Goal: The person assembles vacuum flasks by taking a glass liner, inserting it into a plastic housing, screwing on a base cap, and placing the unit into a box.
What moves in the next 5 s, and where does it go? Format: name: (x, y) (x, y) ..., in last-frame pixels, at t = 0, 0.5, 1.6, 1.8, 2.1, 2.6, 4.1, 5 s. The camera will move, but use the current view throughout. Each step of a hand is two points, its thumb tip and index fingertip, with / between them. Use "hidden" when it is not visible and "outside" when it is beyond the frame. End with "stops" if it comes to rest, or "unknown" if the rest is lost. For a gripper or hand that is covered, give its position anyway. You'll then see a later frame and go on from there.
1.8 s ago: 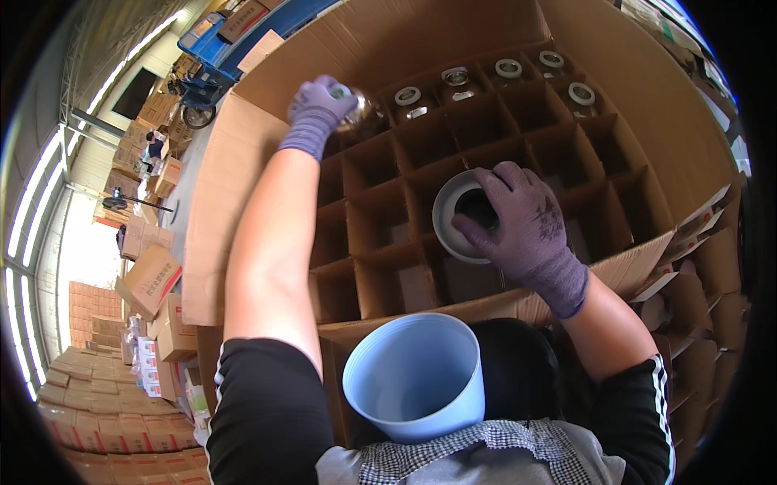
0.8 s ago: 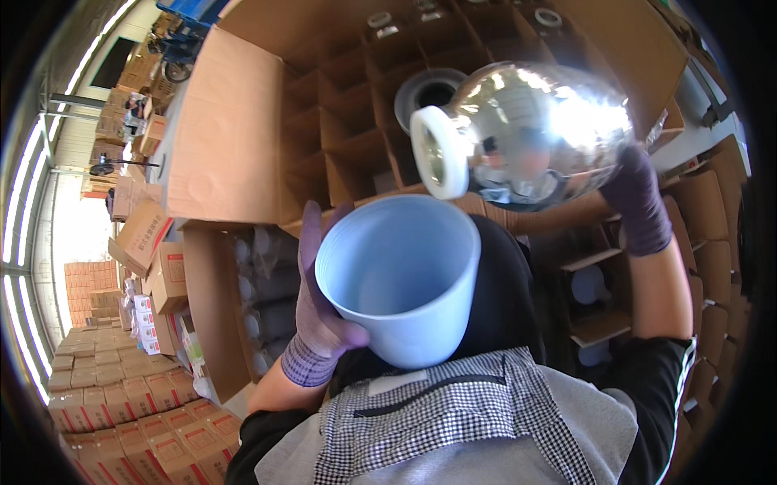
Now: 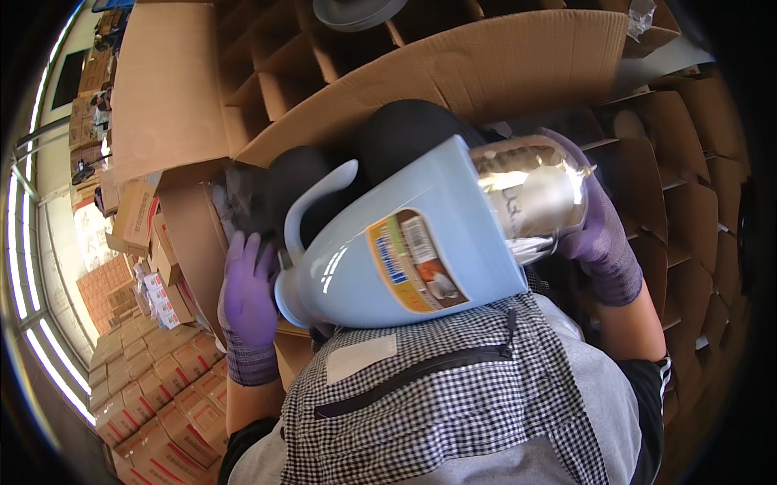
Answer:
light blue plastic flask housing: (395, 249) (433, 237) (319, 223) (266, 202) (243, 189) (243, 189) (255, 267) (270, 242)
silvered glass liner: (524, 194) hidden hidden (246, 204) (241, 191) hidden hidden hidden
grey base cap with black plug: (358, 7) (358, 7) (358, 7) (357, 2) (350, 7) (294, 156) (263, 179) (275, 151)
left hand: (281, 276)/(264, 236) (297, 313)/(268, 235) (224, 208)/(247, 152) (169, 237)/(277, 156) (180, 140)/(234, 72) (249, 272)/(267, 154) (229, 259)/(227, 153) (250, 222)/(253, 148)
right hand: (548, 249)/(537, 136) (547, 248)/(530, 194) (316, 207)/(308, 165) (338, 21)/(305, 8) (336, 8)/outside (300, 28)/(304, 21) (227, 223)/(234, 187) (284, 175)/(272, 148)

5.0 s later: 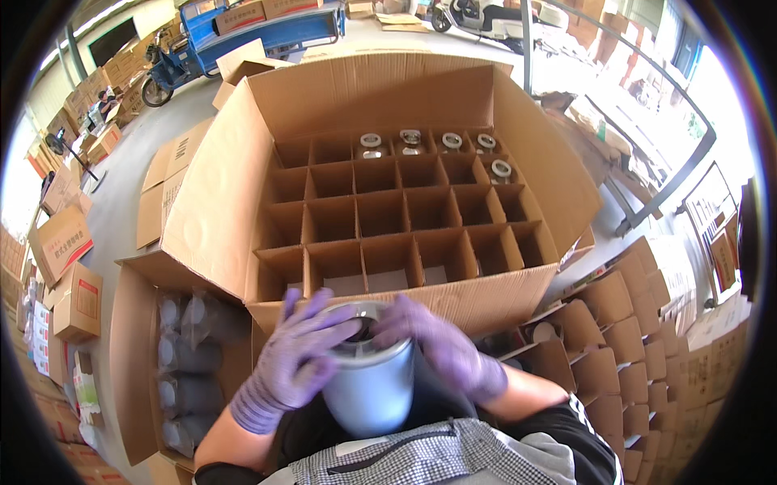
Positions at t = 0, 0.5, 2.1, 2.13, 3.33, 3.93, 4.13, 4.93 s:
light blue plastic flask housing: (369, 390) (385, 392) (382, 398) (391, 394) (410, 373) (410, 371) (384, 414) (408, 401)
grey base cap with black plug: (362, 331) (379, 332) (384, 348) (391, 341) (398, 327) (400, 328) (380, 366) (389, 363)
left hand: (356, 374)/(364, 325) (373, 382)/(374, 351) (359, 401)/(359, 364) (379, 399)/(372, 353) (425, 367)/(401, 331) (414, 377)/(392, 338) (357, 403)/(357, 387) (406, 409)/(382, 382)
right hand: (420, 352)/(380, 331) (410, 334)/(388, 320) (419, 369)/(396, 343) (415, 351)/(392, 327) (385, 291)/(357, 289) (372, 278)/(348, 299) (414, 343)/(397, 343) (407, 313)/(383, 330)

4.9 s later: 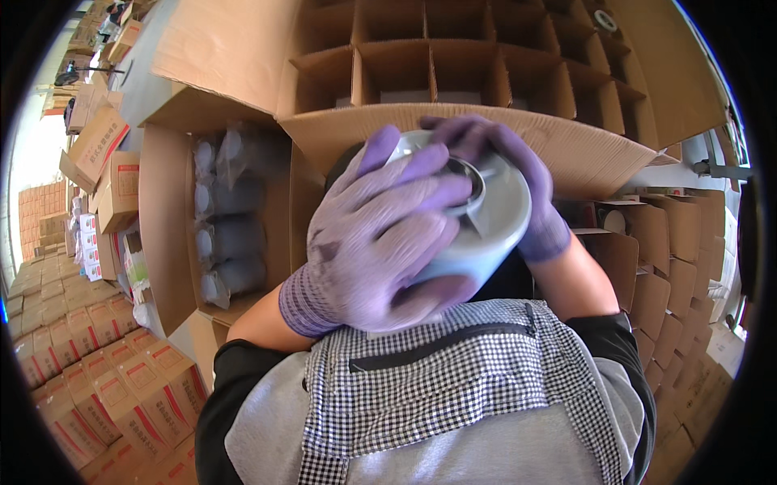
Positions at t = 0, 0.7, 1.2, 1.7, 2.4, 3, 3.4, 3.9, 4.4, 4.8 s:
light blue plastic flask housing: (476, 261) (491, 299) (492, 292) (492, 284) (518, 199) (487, 209) (429, 228) (448, 239) stops
grey base cap with black plug: (467, 194) (587, 340) (594, 338) (591, 328) hidden hidden hidden (455, 173) stops
clear plastic bag: (226, 281) (226, 281) (226, 281) (226, 281) (226, 281) (235, 281) (197, 293) (111, 204) outside (492, 22)
left hand: (473, 277)/(445, 224) (473, 242)/(458, 202) (464, 234)/(447, 205) (456, 235)/(438, 205) (426, 289)/(419, 267) (214, 284)/(210, 290) (172, 297)/(173, 295) unknown
right hand: (491, 128)/(453, 146) (590, 338)/(585, 331) (593, 336)/(592, 316) (580, 330)/(583, 313) (602, 193)/(580, 171) (456, 171)/(480, 130) (368, 173)/(316, 133) (141, 164)/(152, 130) outside (514, 59)/(523, 37)

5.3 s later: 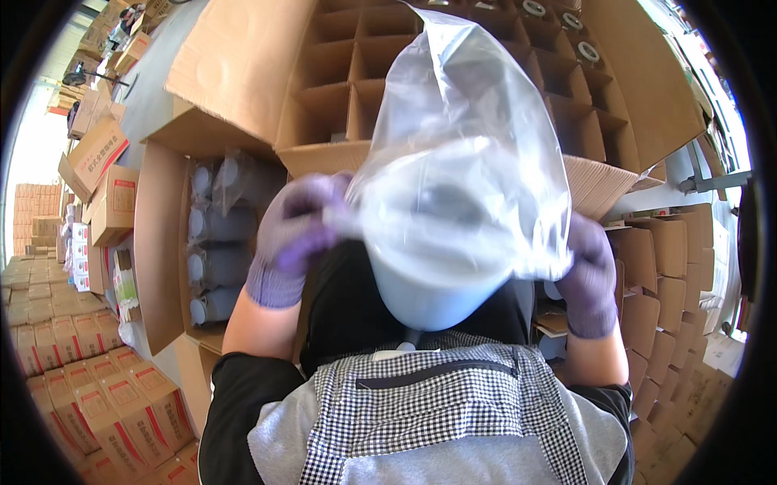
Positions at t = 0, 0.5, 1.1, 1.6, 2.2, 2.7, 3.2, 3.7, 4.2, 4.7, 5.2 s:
light blue plastic flask housing: (437, 273) (417, 214) (390, 197) (608, 440) outside (522, 475) hidden hidden hidden hidden hidden
clear plastic bag: (461, 152) (419, 182) (393, 184) (601, 398) outside (523, 461) hidden hidden hidden hidden hidden
light blue plastic flask housing: (214, 306) (214, 306) (214, 306) (214, 306) (214, 306) (214, 306) (214, 306) (233, 310) (222, 291) (431, 237) (413, 202)
left hand: (359, 228)/(368, 210) (409, 303)/(413, 297) (301, 298)/(299, 281) (442, 227)/(470, 210) (510, 269)/(531, 257) (482, 278)/(507, 263) (413, 269)/(419, 258) (216, 307)/(198, 302) (206, 315)/(188, 313) (407, 349)/(389, 271) (502, 257)/(544, 195)
right hand: (542, 258)/(530, 239) (470, 302)/(464, 277) (325, 281)/(326, 268) (638, 469)/(651, 463) outside outside (591, 433)/(593, 428) (646, 364)/(649, 359) (373, 303)/(354, 271) (467, 141)/(466, 141) (512, 142)/(477, 135)

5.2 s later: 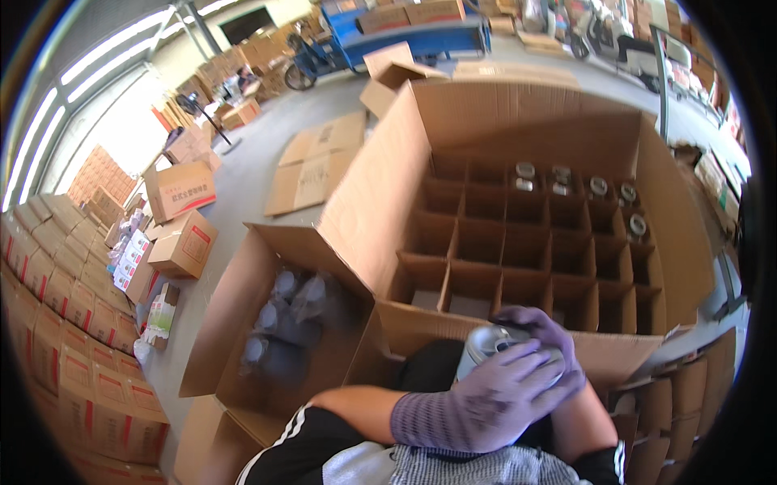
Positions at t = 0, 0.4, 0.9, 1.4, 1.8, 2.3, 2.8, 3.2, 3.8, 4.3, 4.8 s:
light blue plastic flask housing: (476, 370) (498, 402) (489, 406) (489, 375) (489, 375) (489, 375) (455, 370) (430, 373) (430, 373) (509, 414) (491, 443)
grey base cap with black plug: (498, 343) (512, 360) (508, 359) (519, 251) (522, 253) (542, 256) stops
silvered glass liner: (524, 177) (524, 177) (524, 177) (524, 177) (524, 177) (524, 177) (504, 177) (526, 143) (565, 303) (612, 367) hidden
left hand: (530, 414)/(567, 374) (493, 422)/(533, 344) (474, 396)/(526, 332) (504, 263)/(501, 246) (516, 268)/(510, 244) (526, 229)/(523, 215) (520, 174)/(513, 161) (502, 105)/(493, 104) (531, 226)/(513, 251) (526, 475)/(531, 353) (465, 435)/(451, 377)
right hand: (554, 336)/(531, 329) (533, 364)/(515, 335) (527, 383)/(516, 334) (536, 260)/(537, 241) (527, 266)/(537, 252) (542, 323)/(527, 323) (517, 330)/(492, 336) (560, 278)/(555, 248) (585, 370)/(631, 285) (664, 400)/(651, 352) (567, 471)/(576, 422)

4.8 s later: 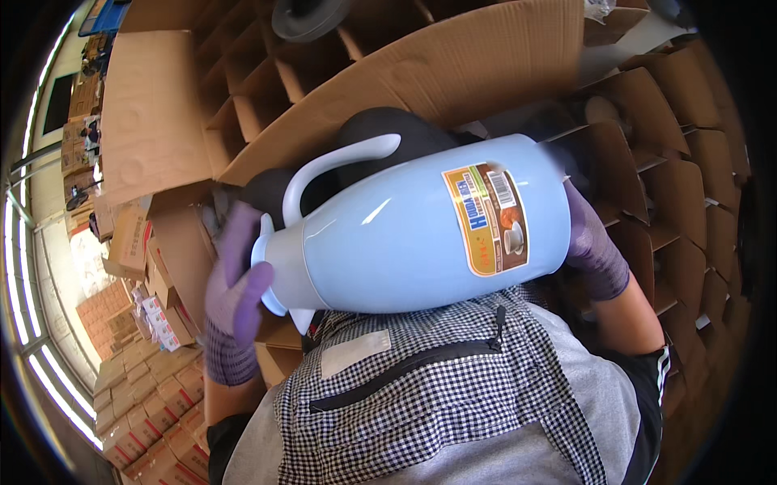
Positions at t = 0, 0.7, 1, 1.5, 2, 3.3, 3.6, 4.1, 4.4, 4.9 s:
light blue plastic flask housing: (419, 233) (425, 230) (422, 236) (340, 203) (271, 257) (271, 257) (271, 257) (255, 244) (230, 248) (219, 255)
grey base cap with black plug: (310, 15) (310, 15) (310, 15) (310, 15) (310, 15) (343, 169) (342, 181) (313, 158) (310, 148) (319, 132)
silvered glass liner: hidden hidden hidden (213, 223) (248, 244) hidden hidden hidden hidden hidden
left hand: (282, 270)/(265, 204) (266, 261)/(267, 217) (259, 260)/(272, 217) (311, 245)/(314, 231) (250, 261)/(262, 206) (231, 296)/(219, 211) (217, 331)/(226, 221) (199, 225)/(202, 155) (188, 239)/(203, 158) (174, 245)/(190, 148)
right hand: (532, 250)/(521, 160) (514, 255)/(512, 213) (515, 239)/(504, 209) (315, 245)/(251, 196) (257, 42)/(249, 17) (187, 101)/(222, 80) (187, 164)/(218, 148) (241, 144)/(222, 160) (217, 191)/(209, 170) (177, 195)/(197, 179)

